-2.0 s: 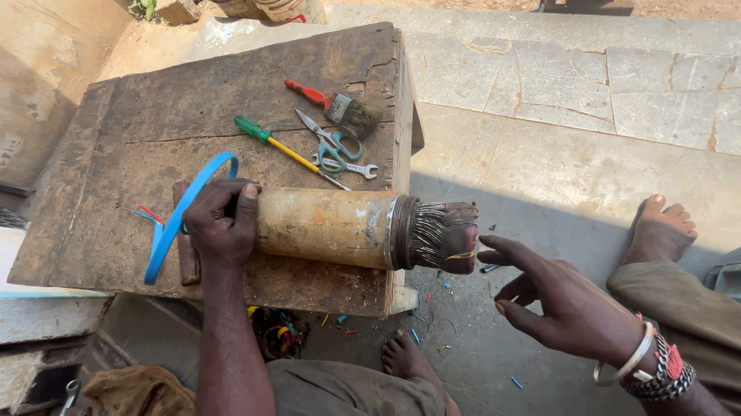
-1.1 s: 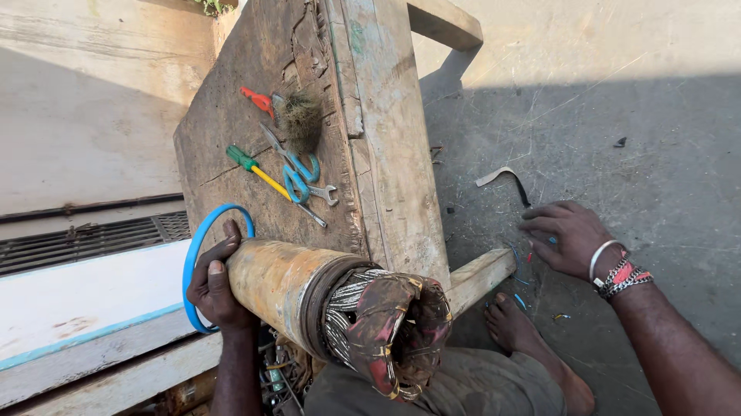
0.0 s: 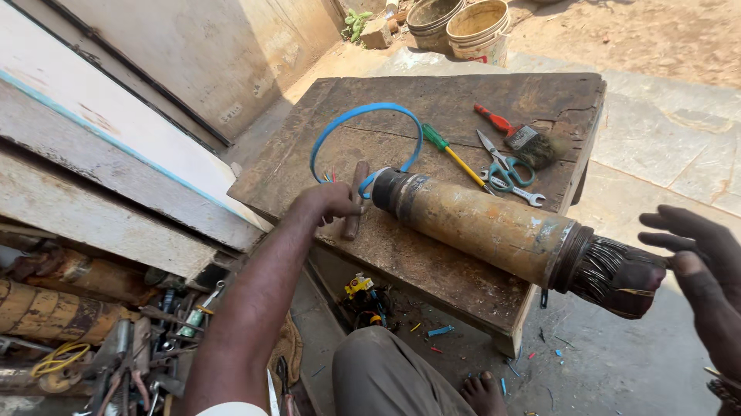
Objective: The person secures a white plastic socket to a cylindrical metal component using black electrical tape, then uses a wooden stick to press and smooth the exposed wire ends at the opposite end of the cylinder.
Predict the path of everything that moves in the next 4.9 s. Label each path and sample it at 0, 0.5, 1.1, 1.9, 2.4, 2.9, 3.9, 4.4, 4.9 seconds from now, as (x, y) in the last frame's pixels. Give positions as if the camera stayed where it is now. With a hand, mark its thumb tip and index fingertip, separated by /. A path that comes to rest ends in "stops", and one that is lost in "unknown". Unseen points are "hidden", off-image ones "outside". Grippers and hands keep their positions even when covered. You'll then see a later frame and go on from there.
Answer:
cylindrical metal motor with blue cable: (492, 231) (492, 231) (488, 226) (478, 222) (487, 226) (483, 227) (485, 226) stops
brown wooden stick: (355, 201) (436, 359) outside (727, 298) outside outside outside outside (722, 306)
left hand: (370, 211)/(357, 185) (441, 402)/(446, 352) (590, 274)/(622, 263) (563, 268)/(598, 229) (557, 270)/(625, 236) (536, 256)/(634, 231) (532, 261)/(628, 237) (545, 261)/(629, 239) (583, 267)/(611, 241)
right hand: (678, 243)/(665, 201) (640, 411)/(620, 342) outside outside outside outside outside outside (736, 311)/outside

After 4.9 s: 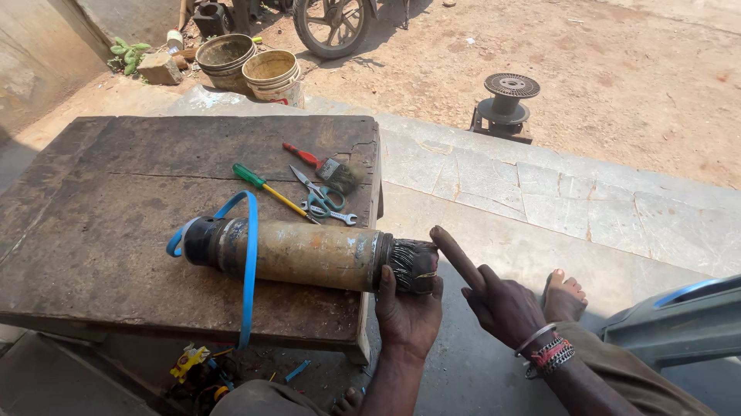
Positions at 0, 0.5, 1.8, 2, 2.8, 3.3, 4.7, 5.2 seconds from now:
cylindrical metal motor with blue cable: (310, 255) (300, 253) (300, 273) (295, 278) (293, 281) (293, 282) (306, 285) (300, 284)
brown wooden stick: (467, 269) (455, 284) (399, 341) (390, 351) (396, 352) (404, 348) (500, 241) (461, 278)
left hand: (387, 268)/(400, 242) (381, 275)/(394, 264) (410, 321)/(397, 264) (404, 320)/(398, 273) (421, 335)/(408, 263) (427, 328)/(412, 263) (416, 301)/(424, 284) (406, 307)/(422, 289)
right hand: (473, 270)/(486, 273) (439, 297)/(449, 299) (399, 336)/(396, 329) (388, 339)/(386, 330) (390, 349)/(392, 328) (404, 345)/(404, 348) (480, 275)/(484, 273) (467, 307)/(474, 297)

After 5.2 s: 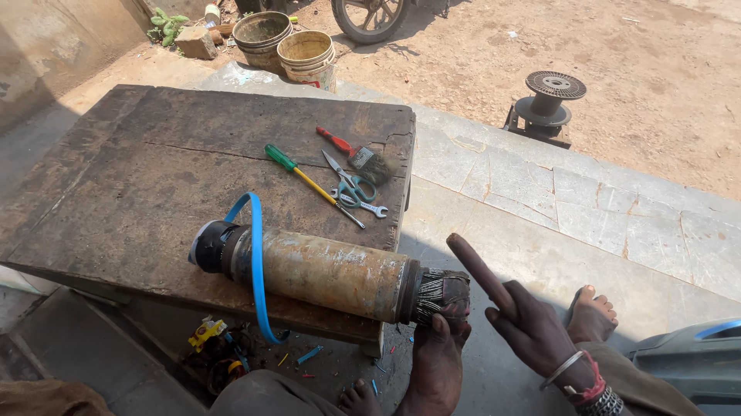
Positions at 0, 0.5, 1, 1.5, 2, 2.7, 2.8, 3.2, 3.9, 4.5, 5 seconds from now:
cylindrical metal motor with blue cable: (326, 273) (330, 273) (335, 254) (338, 248) (340, 245) (339, 244) (338, 246) (334, 246) (326, 247) (317, 244) (310, 244)
brown wooden stick: (489, 283) (553, 394) (497, 329) (494, 313) (490, 308) (606, 371) (512, 289) (641, 256) (455, 297) (477, 300) (407, 329)
left hand: (433, 309)/(450, 291) (422, 299)/(438, 264) (406, 275)/(446, 256) (406, 274)/(442, 250) (380, 279)/(446, 252) (374, 283)/(445, 251) (376, 281)/(445, 252) (477, 343)/(458, 280) (442, 280)/(437, 239) (414, 301)/(426, 238) (403, 292)/(408, 234)
right hand: (492, 314)/(501, 305) (535, 365)/(543, 342) (517, 357)/(525, 335) (507, 347)/(512, 322) (516, 354)/(526, 333) (552, 345)/(560, 323) (552, 324)/(552, 313) (577, 290)/(590, 259) (441, 307)/(456, 296) (453, 306)/(463, 304) (415, 327)/(411, 337)

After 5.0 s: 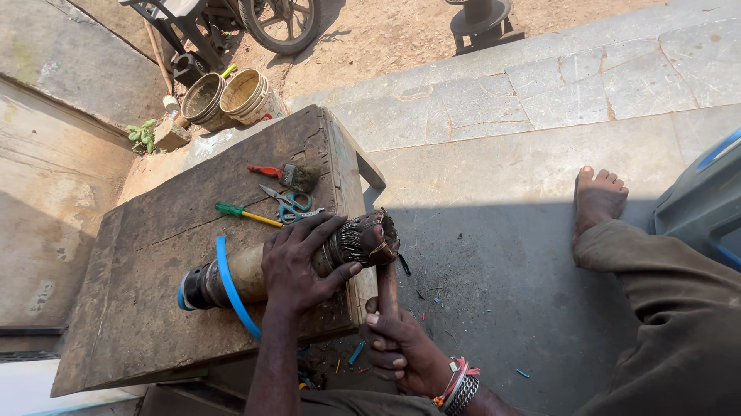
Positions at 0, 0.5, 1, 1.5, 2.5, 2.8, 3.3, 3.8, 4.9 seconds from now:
cylindrical metal motor with blue cable: (272, 268) (271, 266) (294, 257) (286, 263) (292, 263) stops
brown wooden stick: (388, 298) (385, 306) (387, 280) (451, 223) (451, 105) (431, 196) (419, 279) (397, 303) (411, 270)
left hand: (359, 271)/(340, 220) (345, 280)/(331, 213) (284, 239)/(267, 215) (313, 234)/(301, 220) (313, 231)/(306, 220) (310, 234)/(303, 222) (308, 234)/(301, 221) (311, 232)/(303, 220) (320, 234)/(319, 214)
right hand: (394, 293)/(395, 303) (389, 309)/(374, 321) (387, 324)/(391, 323) (422, 252)/(422, 239) (418, 178)/(418, 169) (413, 236)/(406, 224) (422, 287)/(419, 296) (399, 282)/(383, 296) (405, 309)/(429, 304)

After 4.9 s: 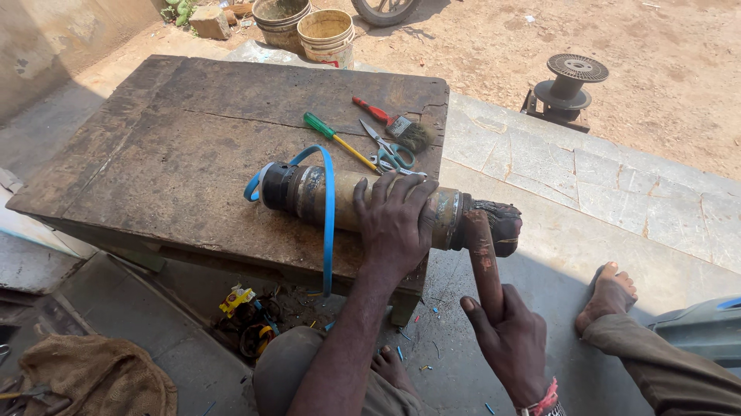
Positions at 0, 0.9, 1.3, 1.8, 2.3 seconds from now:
brown wooden stick: (486, 275) (494, 280) (457, 296) (508, 271) (536, 268)
left hand: (433, 200)/(432, 182) (459, 255)/(474, 195) (463, 266)/(473, 200) (461, 264)/(477, 201) (462, 253)/(472, 199)
right hand: (465, 307)/(486, 313) (471, 291)/(472, 284) (456, 291)/(448, 285) (482, 287)/(488, 281) (492, 282)/(504, 274)

